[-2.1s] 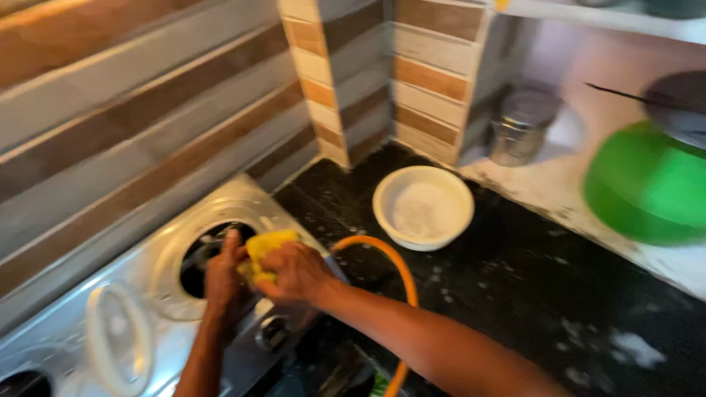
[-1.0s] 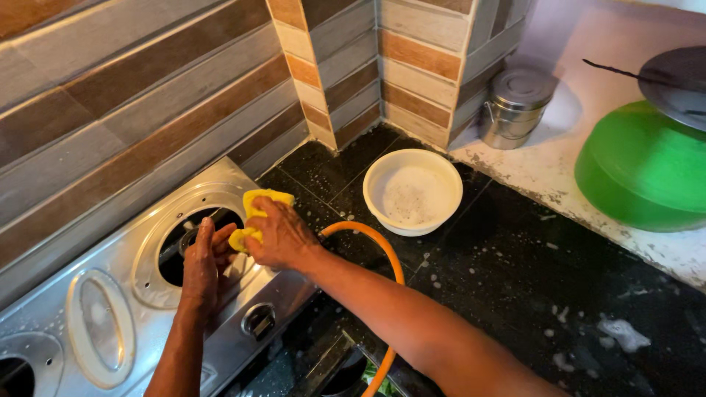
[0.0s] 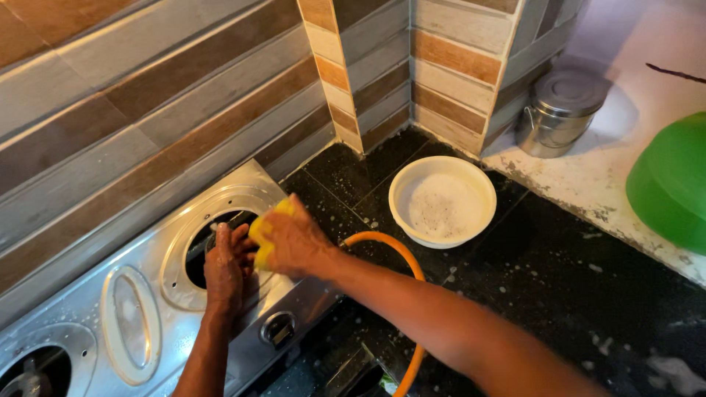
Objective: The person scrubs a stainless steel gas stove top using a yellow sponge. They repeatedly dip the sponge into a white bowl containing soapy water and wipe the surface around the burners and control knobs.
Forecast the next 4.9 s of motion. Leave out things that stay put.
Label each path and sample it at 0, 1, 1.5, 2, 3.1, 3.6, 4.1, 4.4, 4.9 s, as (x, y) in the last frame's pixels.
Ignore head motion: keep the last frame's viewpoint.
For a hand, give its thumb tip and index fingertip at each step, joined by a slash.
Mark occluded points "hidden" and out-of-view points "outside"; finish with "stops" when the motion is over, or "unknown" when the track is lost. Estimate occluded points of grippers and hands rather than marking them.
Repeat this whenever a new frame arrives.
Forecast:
yellow sponge: (268, 229) (270, 208) (270, 217) (274, 231) (249, 279) (282, 255) (263, 278) (283, 262) (240, 301)
left hand: (222, 226)/(250, 229) (228, 230)/(238, 222) (244, 229)/(250, 221) (240, 231)/(249, 227) (228, 283)/(232, 287) (218, 290)/(235, 290) (223, 296)/(235, 300) (216, 298)/(228, 301) (202, 298)/(217, 304)
right hand: (269, 257)/(265, 234) (270, 233)/(265, 213) (270, 242)/(267, 229) (275, 251)/(268, 245) (264, 285)/(257, 283) (284, 264)/(276, 265) (277, 285)/(265, 281) (277, 284)/(265, 279) (257, 309)/(243, 305)

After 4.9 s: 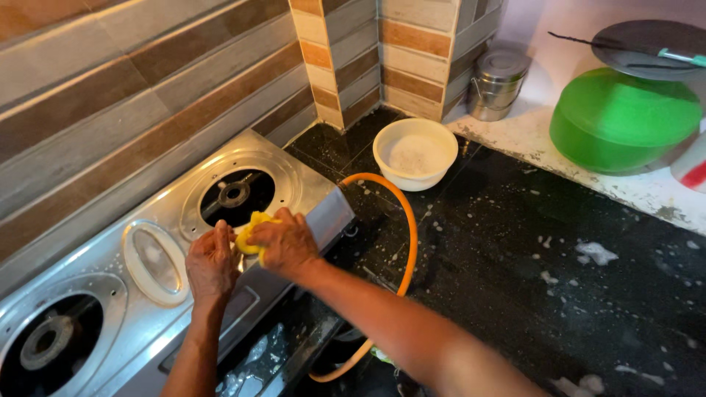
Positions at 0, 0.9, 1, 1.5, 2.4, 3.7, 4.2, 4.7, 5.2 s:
yellow sponge: (253, 233) (286, 205) (298, 195) (240, 237) (201, 216) (181, 182) (194, 178) (216, 172) (206, 173)
left hand: (224, 223)/(233, 236) (217, 245)/(221, 233) (218, 243)/(223, 228) (213, 232)/(217, 220) (206, 228)/(191, 216) (192, 190)/(179, 177) (195, 172)/(183, 171) (212, 165)/(205, 159) (202, 170)/(196, 168)
right hand: (268, 237)/(255, 238) (292, 209)/(283, 210) (292, 212)/(283, 212) (262, 246)/(249, 241) (218, 240)/(198, 212) (239, 183)/(223, 162) (239, 174)/(227, 155) (244, 170)/(231, 151) (249, 178)/(242, 138)

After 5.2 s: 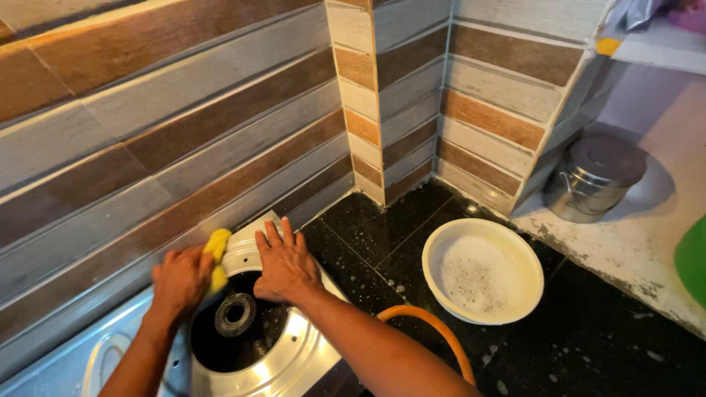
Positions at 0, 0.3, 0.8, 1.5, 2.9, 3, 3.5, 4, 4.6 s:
yellow sponge: (216, 257) (184, 284) (186, 299) (175, 325) (189, 392) outside (289, 342) (294, 349) (312, 365)
left hand: (210, 256)/(206, 249) (179, 280)/(174, 266) (177, 306)/(167, 286) (178, 331)/(158, 312) outside/(162, 374) outside/(162, 375) outside/(167, 377) outside/(195, 392) outside/(239, 384)
right hand: (262, 284)/(261, 228) (264, 284)/(263, 229) (262, 284)/(260, 229) (256, 258)/(256, 234) outside outside (265, 376)/(272, 365) (263, 382)/(270, 374) (291, 387)/(294, 380)

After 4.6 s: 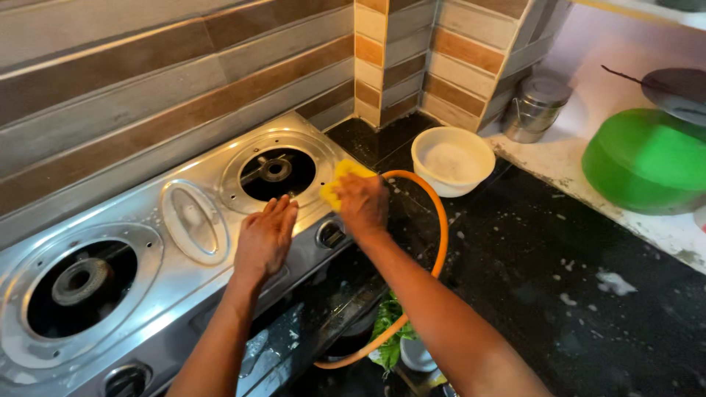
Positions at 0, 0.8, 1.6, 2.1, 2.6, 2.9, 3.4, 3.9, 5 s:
yellow sponge: (345, 182) (357, 217) (354, 216) (456, 151) (433, 176) (424, 171) (436, 137) (421, 170) (426, 118)
left hand: (290, 215)/(292, 200) (351, 209)/(344, 183) (349, 199)/(347, 185) (429, 178)/(428, 164) (439, 155)/(436, 164) (429, 151)/(431, 160) (404, 154)/(409, 160) (417, 151)/(426, 159) (416, 118)/(422, 126)
right hand: (331, 194)/(332, 194) (357, 222)/(366, 211) (357, 221)/(364, 212) (460, 152)/(466, 137) (435, 187)/(431, 180) (428, 175)/(423, 166) (439, 142)/(431, 122) (432, 172)/(426, 161) (432, 120)/(434, 117)

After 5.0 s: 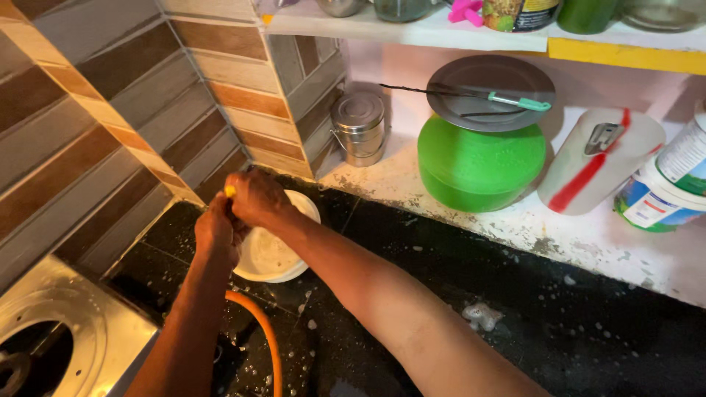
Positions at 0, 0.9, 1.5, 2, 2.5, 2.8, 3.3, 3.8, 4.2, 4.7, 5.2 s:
yellow sponge: (231, 193) (80, 346) (114, 368) (144, 346) (172, 343) (161, 351) (166, 354) (158, 384) (78, 395) (83, 389) (114, 369)
left hand: (221, 196)/(235, 199) (122, 366)/(122, 346) outside/(80, 379) outside/(99, 388) (132, 379)/(138, 336) (122, 389)/(131, 345) outside outside outside outside outside
right hand: (233, 198)/(236, 192) (60, 353)/(60, 334) outside/(80, 360) (133, 369)/(147, 328) (165, 370)/(176, 326) (155, 375)/(155, 338) (172, 364)/(179, 329) outside/(178, 359) (116, 393)/(109, 369) (123, 370)/(108, 366) (137, 383)/(120, 370)

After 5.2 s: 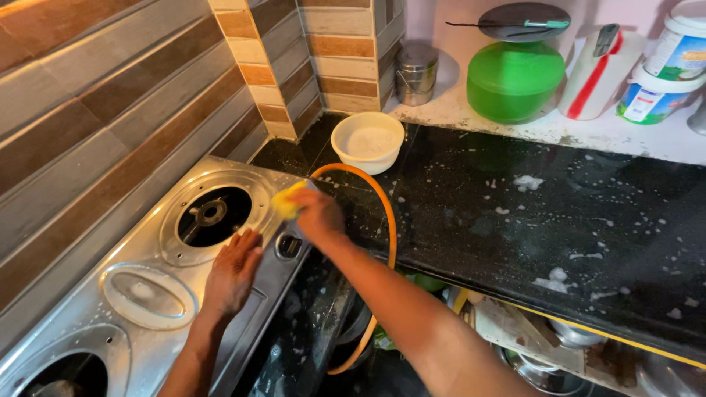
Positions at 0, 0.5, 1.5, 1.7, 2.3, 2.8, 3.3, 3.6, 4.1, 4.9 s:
yellow sponge: (289, 200) (273, 277) (261, 261) (259, 263) (269, 271) (278, 272) (296, 274) (278, 301) (298, 264) (293, 269)
left hand: (260, 252)/(257, 230) (265, 258)/(269, 235) (241, 255)/(248, 242) (245, 256)/(250, 244) (252, 257)/(255, 242) (256, 258)/(256, 242) (284, 279)/(277, 231) (285, 277)/(288, 227) (288, 266)/(292, 221) (287, 264)/(294, 219)
right hand: (303, 211)/(293, 201) (283, 294)/(279, 278) (253, 293)/(257, 286) (269, 287)/(267, 270) (269, 297)/(269, 284) (277, 300)/(278, 290) (301, 277)/(303, 266) (291, 292)/(288, 283) (308, 260)/(301, 252) (302, 261)/(300, 249)

